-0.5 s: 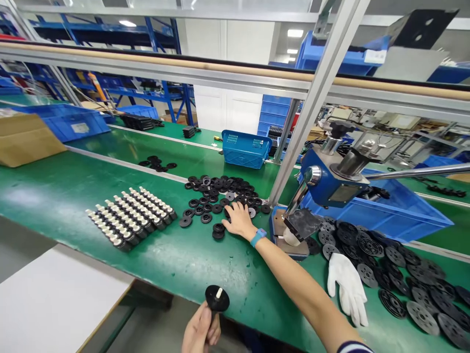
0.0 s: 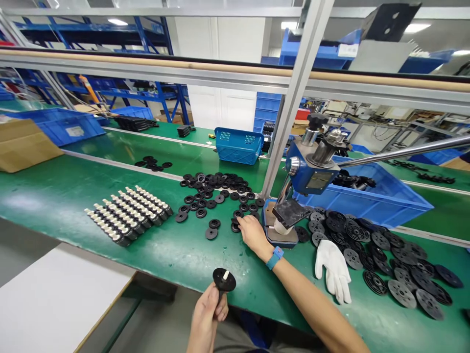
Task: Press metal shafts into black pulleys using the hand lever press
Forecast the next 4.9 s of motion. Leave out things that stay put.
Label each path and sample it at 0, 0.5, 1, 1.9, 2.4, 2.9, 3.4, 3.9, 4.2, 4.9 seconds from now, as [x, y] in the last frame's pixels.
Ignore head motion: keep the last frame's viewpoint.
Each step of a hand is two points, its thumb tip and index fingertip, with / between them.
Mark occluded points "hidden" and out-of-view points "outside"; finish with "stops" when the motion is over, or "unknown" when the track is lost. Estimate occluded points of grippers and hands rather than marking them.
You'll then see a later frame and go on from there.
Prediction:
grey shaft with white tip: [221, 293] [233, 290] [271, 295] hidden hidden hidden hidden hidden hidden hidden
large black pulley disc: [224, 279] [236, 273] [276, 281] [288, 302] [286, 306] [287, 309] [287, 310] [286, 311] [284, 312] [282, 314]
small black pulley: hidden hidden [306, 276] [304, 298] [300, 305] [303, 307] [303, 309] [301, 308] [297, 310] [295, 315]
left hand: [217, 284]/[226, 296] [229, 278]/[235, 295] [272, 282]/[270, 299] [285, 313]/[286, 301] [292, 313]/[292, 302] [290, 314]/[290, 308] [291, 316]/[293, 312] [290, 314]/[292, 311] stops
right hand: [240, 226]/[236, 219] [257, 236]/[252, 225] [312, 269]/[295, 256] [298, 320]/[297, 276] [292, 335]/[298, 283] [299, 344]/[298, 286] [300, 347]/[300, 288] [297, 346]/[298, 287] [291, 342]/[293, 290] [289, 344]/[289, 294]

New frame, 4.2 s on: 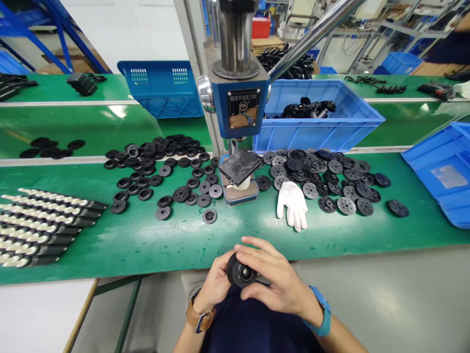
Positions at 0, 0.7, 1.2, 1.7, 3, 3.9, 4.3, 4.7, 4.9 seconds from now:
grey shaft with white tip: hidden hidden [237, 262] [247, 270] [224, 155] [232, 153] stops
large black pulley disc: [237, 271] [237, 272] [252, 257] [259, 265] [234, 165] [237, 166] stops
small black pulley: [245, 271] [245, 273] [260, 254] [266, 265] hidden hidden hidden hidden hidden
press lever with red knob: [328, 24] [328, 24] [328, 24] [328, 24] [328, 24] [340, 89] [345, 117] [326, 141] [324, 144]
left hand: [245, 268]/[250, 260] [243, 269]/[249, 260] [248, 261]/[253, 260] [254, 269]/[253, 277] [236, 154]/[236, 150] [241, 154]/[243, 156] [242, 155]/[244, 152] stops
right hand: [240, 298]/[237, 256] [241, 297]/[236, 259] [283, 250]/[258, 223] [268, 243]/[238, 243] [330, 199]/[308, 178] unknown

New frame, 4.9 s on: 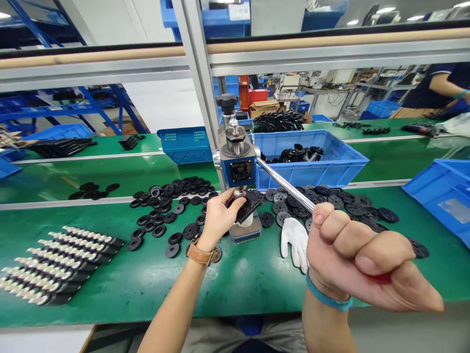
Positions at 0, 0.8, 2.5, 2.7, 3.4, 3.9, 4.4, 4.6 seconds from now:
grey shaft with white tip: [237, 196] [234, 266] hidden hidden hidden hidden hidden hidden
large black pulley disc: [243, 206] [231, 263] hidden hidden hidden hidden hidden hidden
press lever with red knob: [295, 193] [314, 109] stops
grey shaft with white tip: hidden hidden hidden hidden [217, 286] [248, 282] [248, 299] [249, 301]
left hand: [243, 197]/[245, 192] [231, 258]/[234, 253] [91, 251]/[86, 254] [95, 250]/[93, 256] [203, 274]/[197, 284] [254, 285]/[255, 279] [254, 305]/[253, 297] [256, 309]/[254, 300]
right hand: [407, 263]/[364, 268] [261, 276]/[257, 249] unknown

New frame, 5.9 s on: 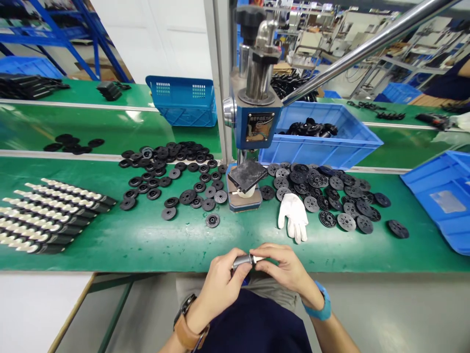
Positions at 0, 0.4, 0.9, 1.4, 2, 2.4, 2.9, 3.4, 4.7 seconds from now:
grey shaft with white tip: [244, 261] [250, 260] [239, 251] [234, 251] [240, 258] [239, 259] [239, 270] [228, 270] [234, 260]
large black pulley disc: [327, 219] [327, 219] [329, 218] [322, 224] [255, 238] [247, 246] [252, 265] [240, 269] [228, 259]
small black pulley: [212, 220] [212, 220] [212, 220] [212, 220] [212, 220] [212, 220] [212, 220] [212, 220] [235, 259]
left hand: [250, 261]/[249, 266] [251, 254]/[251, 267] [236, 246]/[243, 256] [233, 240]/[244, 256] [239, 245]/[249, 264] [239, 248]/[248, 265] [243, 273]/[241, 277] [233, 271]/[233, 276] [236, 265]/[232, 251]
right hand: [254, 265]/[246, 254] [254, 264]/[249, 254] [325, 212]/[328, 210] [312, 222]/[323, 216] [258, 246]/[253, 231] [253, 259]/[246, 244] [257, 292]/[244, 247] [241, 295]/[229, 250] [227, 271]/[233, 251]

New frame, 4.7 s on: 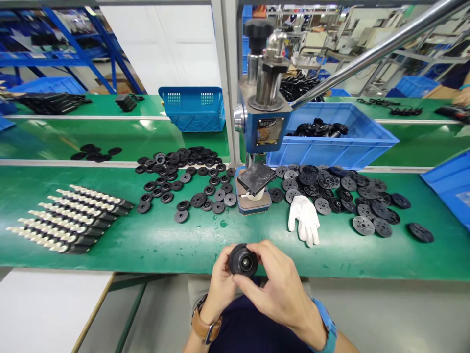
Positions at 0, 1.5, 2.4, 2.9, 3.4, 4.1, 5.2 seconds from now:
grey shaft with white tip: [246, 263] [249, 267] [254, 269] [262, 270] [259, 278] [261, 279] [252, 280]
large black pulley disc: [240, 261] [244, 265] [262, 269] [257, 268] [255, 276] [256, 278] [265, 276]
small black pulley: [248, 262] [250, 266] [259, 268] [265, 269] [263, 278] [264, 277] [272, 278]
left hand: [248, 267]/[243, 254] [250, 268]/[243, 259] [252, 273]/[259, 269] [257, 267]/[255, 260] [260, 273]/[257, 259] [258, 275]/[259, 264] [261, 276]/[261, 286]
right hand: [240, 273]/[245, 254] [240, 280]/[253, 254] [263, 251]/[244, 243] [261, 291]/[251, 240] [251, 317]/[246, 255] [258, 305]/[250, 262] [272, 253]/[242, 254]

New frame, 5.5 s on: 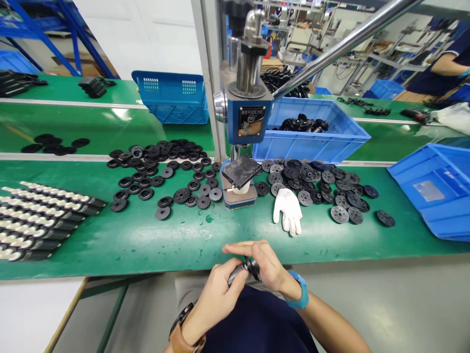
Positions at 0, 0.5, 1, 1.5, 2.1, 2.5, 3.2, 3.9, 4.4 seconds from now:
press lever with red knob: [355, 38] [355, 38] [355, 38] [355, 38] [355, 38] [355, 38] [355, 38] outside [359, 51]
grey shaft with white tip: [237, 273] [250, 262] [243, 274] [244, 276] [245, 279] [245, 279] [222, 165] [235, 157] [237, 157]
large black pulley disc: [250, 268] [245, 265] [240, 271] [240, 273] [241, 275] [241, 275] [232, 174] [239, 169] [241, 168]
small black pulley: [256, 270] [250, 262] [246, 273] [247, 274] [247, 276] [247, 276] hidden hidden hidden
left hand: [245, 269]/[245, 279] [245, 264]/[250, 263] [245, 268]/[247, 266] [243, 266]/[246, 272] [245, 270]/[249, 272] [246, 272]/[248, 275] [235, 167]/[231, 166] [243, 160]/[239, 166] [244, 160]/[239, 165]
right hand: [252, 246]/[224, 251] [264, 274]/[241, 234] [240, 308]/[233, 254] [237, 310]/[232, 258] [239, 314]/[233, 263] [238, 313]/[232, 261] [280, 214]/[279, 195] unknown

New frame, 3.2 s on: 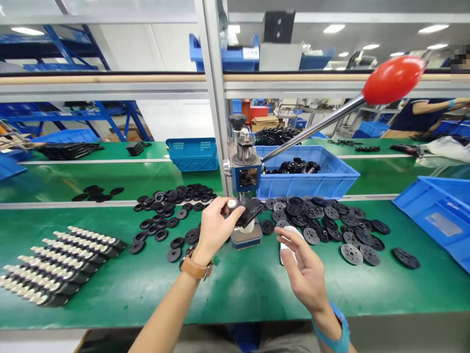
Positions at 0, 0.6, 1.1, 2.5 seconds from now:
press lever with red knob: [327, 122] [330, 122] [313, 139] [299, 193]
grey shaft with white tip: [231, 207] [241, 200] stops
large black pulley disc: [238, 215] [244, 209] stops
left hand: [240, 209]/[237, 208] [247, 202]/[244, 207] [249, 202]/[244, 206] [249, 203]/[248, 204]
right hand: [282, 251]/[279, 232] outside/[380, 20] [432, 49]/[332, 64] [392, 217]/[361, 243]

